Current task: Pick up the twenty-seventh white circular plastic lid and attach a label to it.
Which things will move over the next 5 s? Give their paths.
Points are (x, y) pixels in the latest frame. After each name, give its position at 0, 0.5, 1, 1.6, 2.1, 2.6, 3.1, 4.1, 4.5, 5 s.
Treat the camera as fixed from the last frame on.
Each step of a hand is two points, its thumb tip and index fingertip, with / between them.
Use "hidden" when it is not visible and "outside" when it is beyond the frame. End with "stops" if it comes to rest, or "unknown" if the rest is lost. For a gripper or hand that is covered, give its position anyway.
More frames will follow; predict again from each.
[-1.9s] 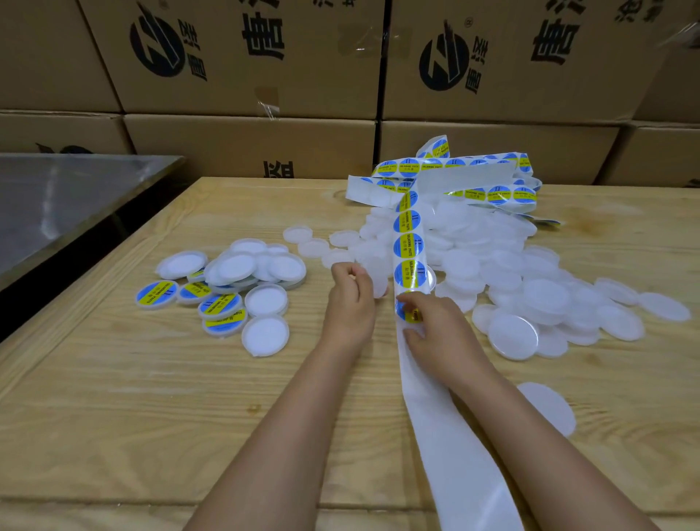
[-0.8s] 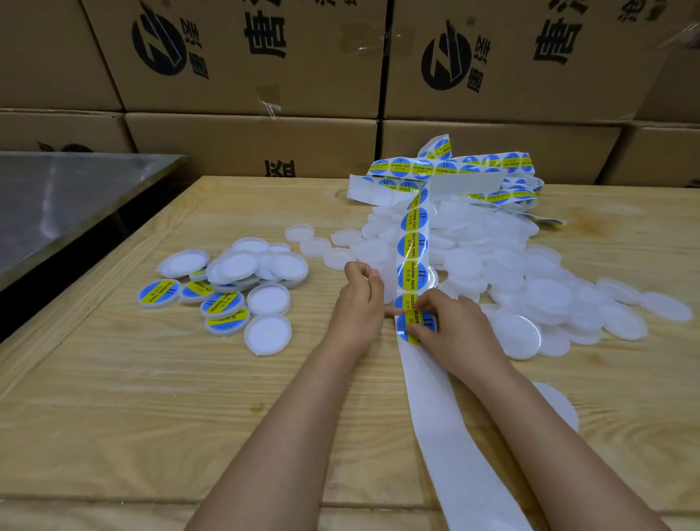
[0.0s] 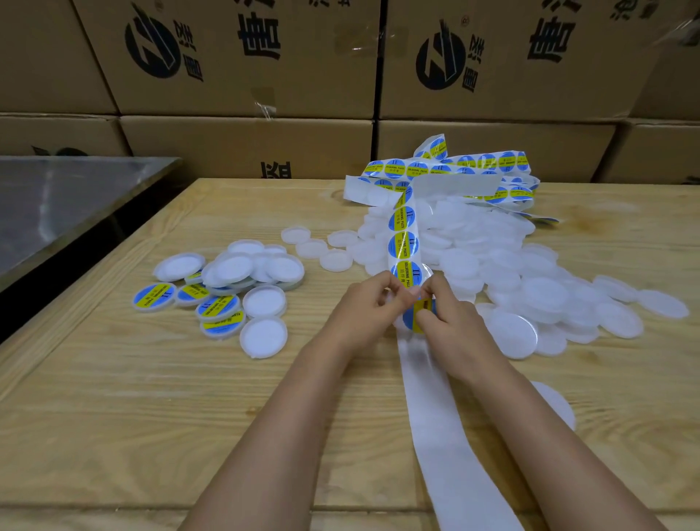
white circular plastic lid: (395, 302) (406, 312) (407, 303) (410, 300) (409, 281) (404, 279) (404, 297) (407, 298) (414, 293) (413, 282)
round blue and yellow label: (419, 314) (418, 289) (412, 277) (426, 274) (462, 252) (446, 257) (413, 288) (408, 297) (413, 293) (413, 282)
left hand: (420, 290)/(406, 305) (407, 290)/(405, 297) (400, 279)/(403, 284) (414, 305)/(413, 277) (393, 294)/(399, 289) (381, 280)/(396, 283) (384, 287)/(397, 290) (389, 294)/(401, 297) (393, 294)/(402, 295) (396, 285)/(406, 289)
right hand: (422, 313)/(422, 303) (413, 312)/(414, 272) (419, 289)/(416, 287) (433, 281)/(435, 295) (430, 285)/(453, 268) (441, 270)/(440, 274) (424, 287)/(428, 310) (420, 294)/(424, 306) (423, 288)/(433, 301) (414, 282)/(453, 256)

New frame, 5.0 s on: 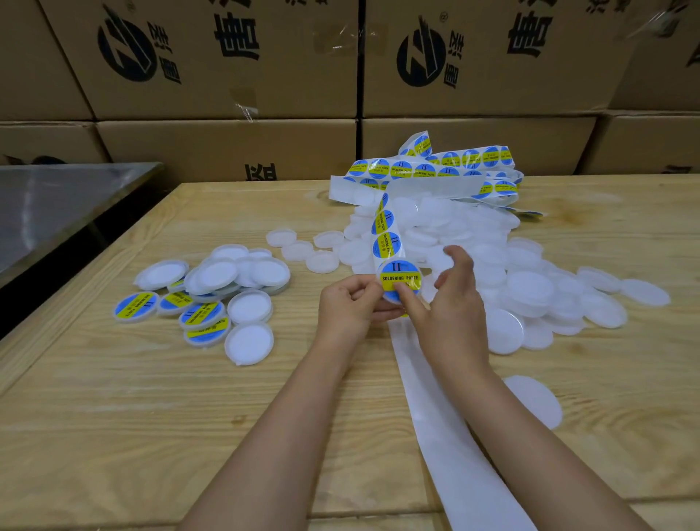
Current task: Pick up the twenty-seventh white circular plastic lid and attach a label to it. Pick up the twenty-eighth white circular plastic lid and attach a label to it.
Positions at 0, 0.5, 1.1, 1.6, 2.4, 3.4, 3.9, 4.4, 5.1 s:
white circular plastic lid: (398, 281) (414, 292) (401, 273) (415, 289) (317, 287) (306, 287) stops
white circular plastic lid: (500, 331) (500, 331) (500, 331) (500, 331) (500, 331) (481, 315) (425, 296) (374, 295) hidden
round blue and yellow label: (398, 281) (414, 293) (402, 273) (415, 289) hidden hidden hidden hidden hidden
round blue and yellow label: hidden hidden hidden hidden (388, 304) (394, 312) (407, 324) stops
long white label backing strip: (407, 331) (407, 331) (407, 331) (407, 331) (395, 328) (401, 333) (415, 341) stops
left hand: (382, 285)/(392, 289) (395, 291)/(409, 291) (379, 280)/(389, 282) (391, 288)/(406, 289) (319, 290)/(317, 283) (386, 320)/(392, 310) (429, 335)/(413, 273) (393, 310)/(378, 277) (395, 307)/(402, 288)
right hand: (399, 281)/(438, 254) (429, 267)/(433, 288) (398, 271)/(413, 258) (416, 270)/(429, 280) (402, 282)/(390, 310) (476, 323)/(486, 303) (407, 282)/(424, 285) (434, 309)/(410, 291) (422, 320)/(408, 297)

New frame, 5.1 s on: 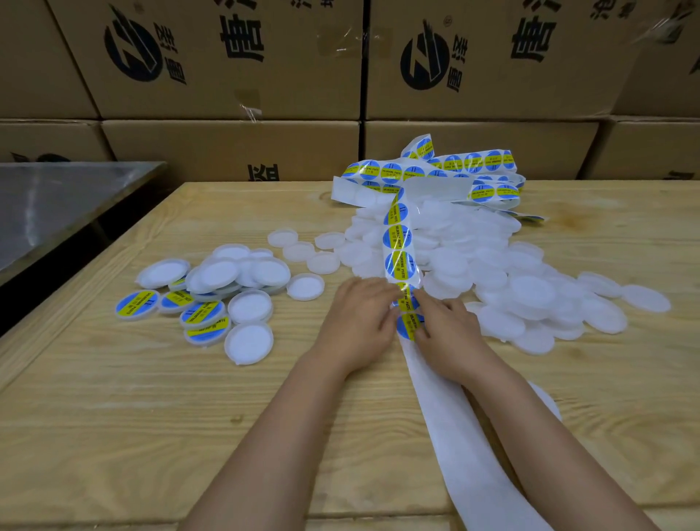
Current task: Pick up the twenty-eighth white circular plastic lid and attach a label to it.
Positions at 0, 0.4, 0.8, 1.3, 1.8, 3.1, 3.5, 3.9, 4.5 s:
round blue and yellow label: (410, 324) (412, 326) (408, 321) (396, 293) (410, 277) (424, 268) (416, 266) (398, 295) (391, 301)
left hand: (394, 309)/(402, 290) (411, 323)/(418, 293) (405, 309)/(396, 302) (385, 276)/(382, 288) (399, 323)/(396, 262) (377, 310)/(371, 275) (364, 290)/(376, 287) (366, 292)/(378, 291) (369, 294)/(380, 297)
right hand: (422, 322)/(408, 299) (435, 310)/(414, 276) (435, 293)/(417, 281) (415, 284)/(417, 293) (420, 282)/(416, 293) (402, 302)/(425, 282) (423, 272)/(425, 279) (408, 289)/(408, 302) (399, 294)/(403, 308)

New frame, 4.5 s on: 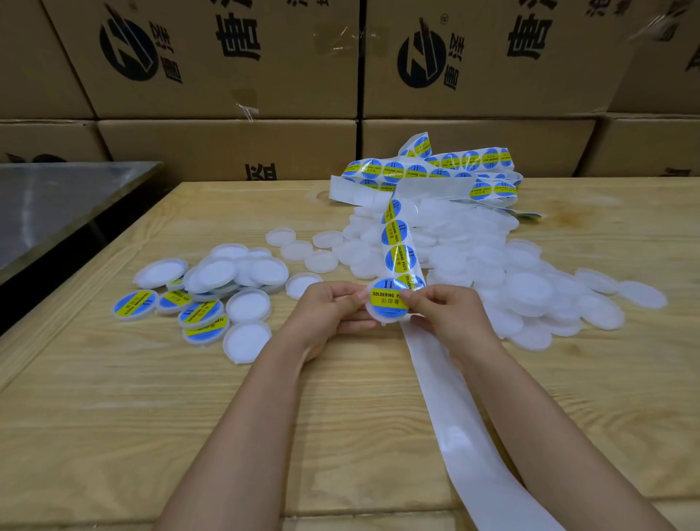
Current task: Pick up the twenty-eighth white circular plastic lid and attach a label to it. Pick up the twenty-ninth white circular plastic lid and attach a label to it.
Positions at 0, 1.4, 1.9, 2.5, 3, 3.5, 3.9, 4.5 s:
white circular plastic lid: (387, 301) (387, 301) (395, 301) (403, 298) (385, 293) (399, 301) (322, 285) (316, 292)
round blue and yellow label: (389, 299) (388, 300) (395, 301) (404, 296) (385, 293) (399, 301) (324, 285) (318, 292)
long white label backing strip: (422, 334) (422, 334) (422, 334) (422, 334) (422, 334) (422, 334) (398, 327) (389, 329)
left hand: (367, 293)/(378, 295) (370, 294)/(378, 298) (378, 293)/(388, 293) (377, 289)/(384, 290) (367, 282)/(378, 287) (381, 287)/(391, 293) (313, 263)/(320, 258) (372, 311)/(386, 299)
right hand: (397, 292)/(402, 306) (396, 294)/(405, 302) (408, 284)/(411, 289) (382, 288)/(410, 285) (404, 282)/(408, 291) (388, 287)/(421, 290) (390, 290)/(398, 287) (394, 297)/(384, 301)

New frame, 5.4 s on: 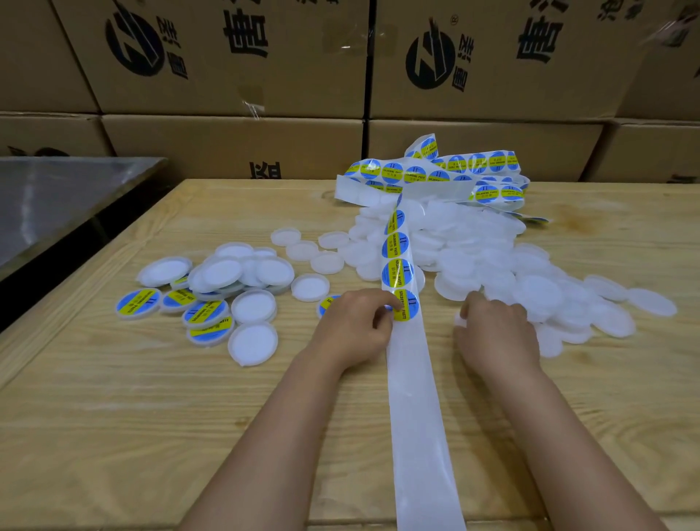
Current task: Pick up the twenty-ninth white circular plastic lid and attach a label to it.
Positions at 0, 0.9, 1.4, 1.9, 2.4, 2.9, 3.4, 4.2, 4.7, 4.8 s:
white circular plastic lid: (481, 316) (404, 303) (375, 313) hidden hidden hidden hidden (373, 307) (394, 298) (394, 297)
round blue and yellow label: (402, 304) (422, 322) (429, 308) (416, 306) (421, 316) (415, 297) (408, 294) (410, 286) (425, 273) (427, 270)
long white label backing strip: (407, 333) (426, 346) (436, 337) (425, 336) (428, 341) (426, 333) stops
left hand: (384, 312)/(401, 304) (425, 320)/(408, 281) (388, 320)/(372, 283) (418, 312)/(408, 284) (407, 306)/(405, 302) (404, 299)/(401, 307) (393, 290)/(391, 298) (394, 321)/(364, 271) (407, 315)/(388, 260) (391, 290)/(377, 266)
right hand: (473, 324)/(471, 308) (434, 276)/(444, 269) (439, 297)/(440, 279) (427, 300)/(413, 272) (433, 275)/(408, 288) (463, 262)/(436, 284) (424, 294)/(418, 299) (423, 296)/(420, 298) (411, 301)/(429, 283) (412, 300)/(432, 281)

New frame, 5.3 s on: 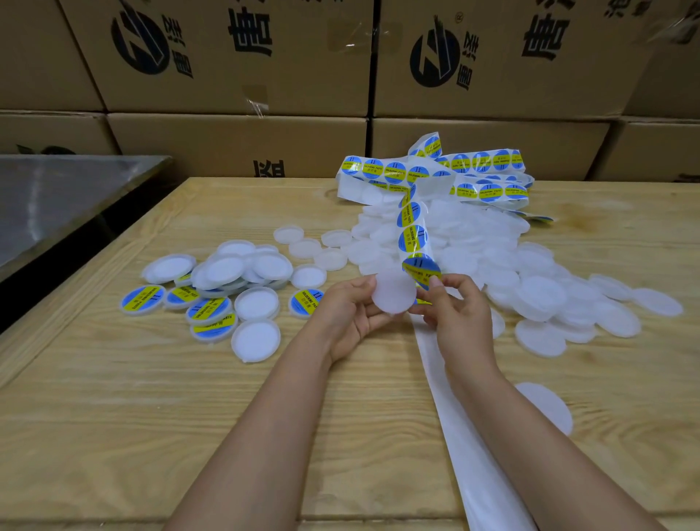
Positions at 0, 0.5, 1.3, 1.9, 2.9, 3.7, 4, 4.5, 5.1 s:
white circular plastic lid: (394, 292) (398, 293) (401, 294) (400, 294) (403, 289) (419, 295) (403, 290) (405, 296) (359, 279)
round blue and yellow label: (422, 269) (408, 288) (402, 292) (402, 293) (404, 288) (419, 295) (403, 290) (405, 296) (359, 279)
left hand: (375, 282)/(398, 281) (381, 282)/(405, 278) (386, 282)/(409, 278) (386, 282)/(408, 279) (387, 281)/(408, 278) (400, 285)/(423, 279) (382, 281)/(405, 276) (390, 284)/(413, 280) (337, 264)/(351, 254)
right hand: (431, 275)/(430, 282) (419, 283)/(410, 293) (417, 286)/(410, 294) (415, 287)/(409, 298) (413, 288)/(425, 278) (402, 282)/(436, 286) (396, 291)/(417, 280) (421, 279)/(428, 291) (368, 305)/(406, 268)

